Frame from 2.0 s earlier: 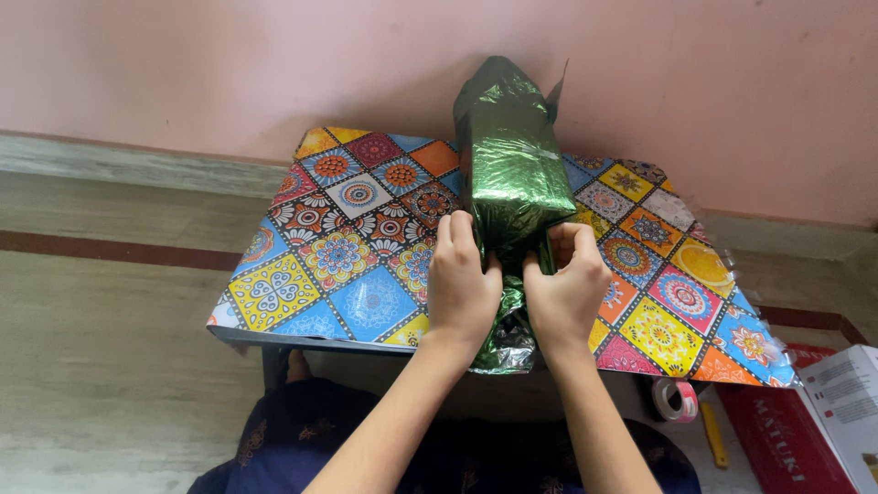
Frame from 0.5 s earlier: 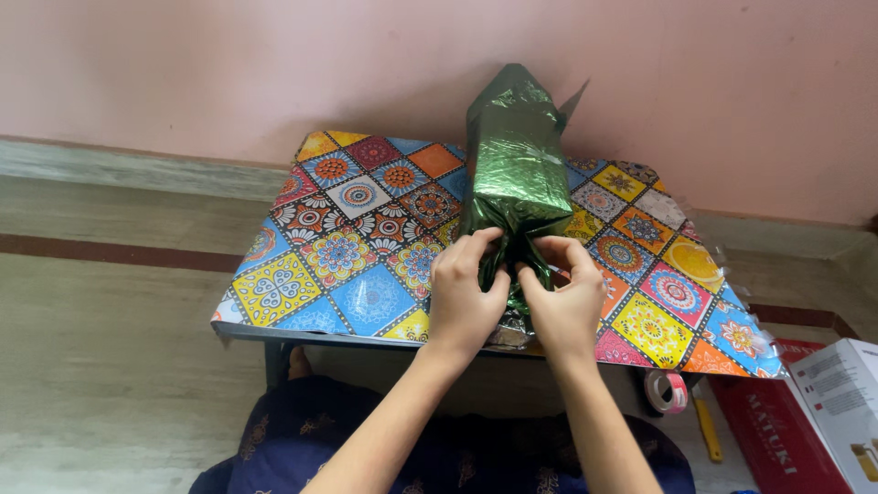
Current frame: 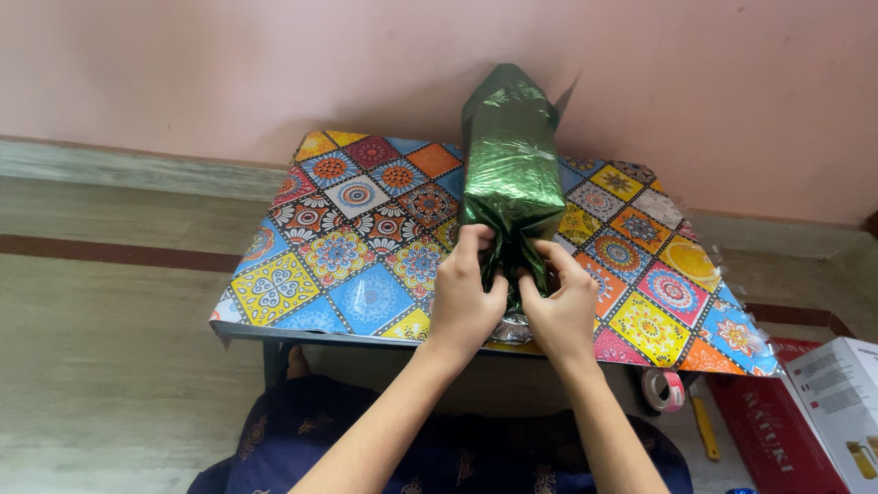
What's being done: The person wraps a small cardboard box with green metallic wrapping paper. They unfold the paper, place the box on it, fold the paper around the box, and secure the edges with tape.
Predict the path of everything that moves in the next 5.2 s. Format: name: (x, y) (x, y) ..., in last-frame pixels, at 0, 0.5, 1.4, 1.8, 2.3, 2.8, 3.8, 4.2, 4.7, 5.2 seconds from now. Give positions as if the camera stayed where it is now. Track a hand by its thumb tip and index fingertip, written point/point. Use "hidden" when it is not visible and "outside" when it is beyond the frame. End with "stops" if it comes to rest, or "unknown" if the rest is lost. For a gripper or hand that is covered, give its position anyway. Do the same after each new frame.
box wrapped in green metallic paper: (513, 192) (520, 191) (522, 188) (524, 188) (523, 185) (523, 180) (525, 179) (520, 174) stops
left hand: (499, 268)/(491, 231) (508, 273)/(507, 240) (451, 291)/(486, 224) (470, 334)/(506, 250) (471, 314)/(507, 270) (477, 294)/(488, 272) (489, 246)/(475, 245) (495, 287)/(509, 215) (495, 263)/(489, 244) (497, 257)/(489, 245)
right hand: (524, 271)/(530, 244) (528, 269)/(534, 241) (577, 306)/(569, 262) (564, 332)/(554, 259) (548, 326)/(532, 269) (527, 305)/(527, 281) (522, 298)/(515, 263) (522, 277)/(515, 256) (518, 266)/(523, 241) (528, 282)/(542, 177)

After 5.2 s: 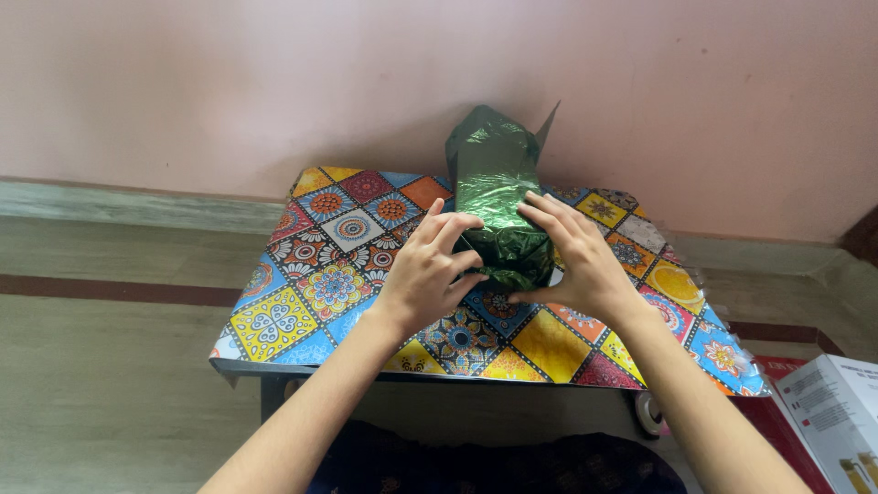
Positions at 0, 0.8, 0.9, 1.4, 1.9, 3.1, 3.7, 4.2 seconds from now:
left hand: (481, 280)/(473, 269) (495, 286)/(486, 272) (495, 286)/(486, 273) (492, 290)/(496, 273) (487, 305)/(492, 301) (497, 271)/(494, 264) (498, 275)/(496, 260) (463, 287)/(460, 255)
right hand: (512, 303)/(520, 204) (552, 291)/(545, 282) (547, 295)/(543, 284) (545, 283)/(543, 279) (537, 283)/(542, 272) (532, 276)/(543, 267) (517, 286)/(527, 265) (519, 279)/(527, 264)

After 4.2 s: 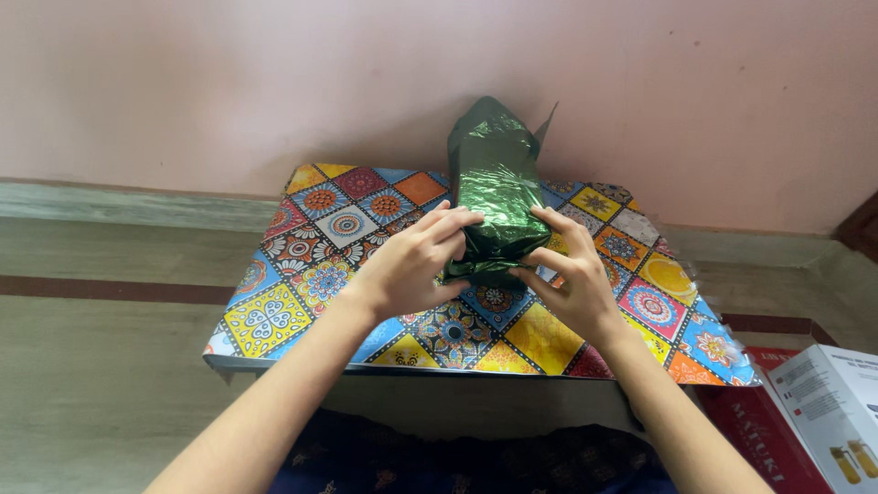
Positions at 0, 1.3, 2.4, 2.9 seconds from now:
left hand: (460, 284)/(456, 253) (476, 253)/(474, 239) (481, 263)/(475, 253) (455, 261)/(481, 221)
right hand: (515, 277)/(523, 261) (515, 276)/(528, 265) (515, 263)/(544, 239) (512, 266)/(522, 221)

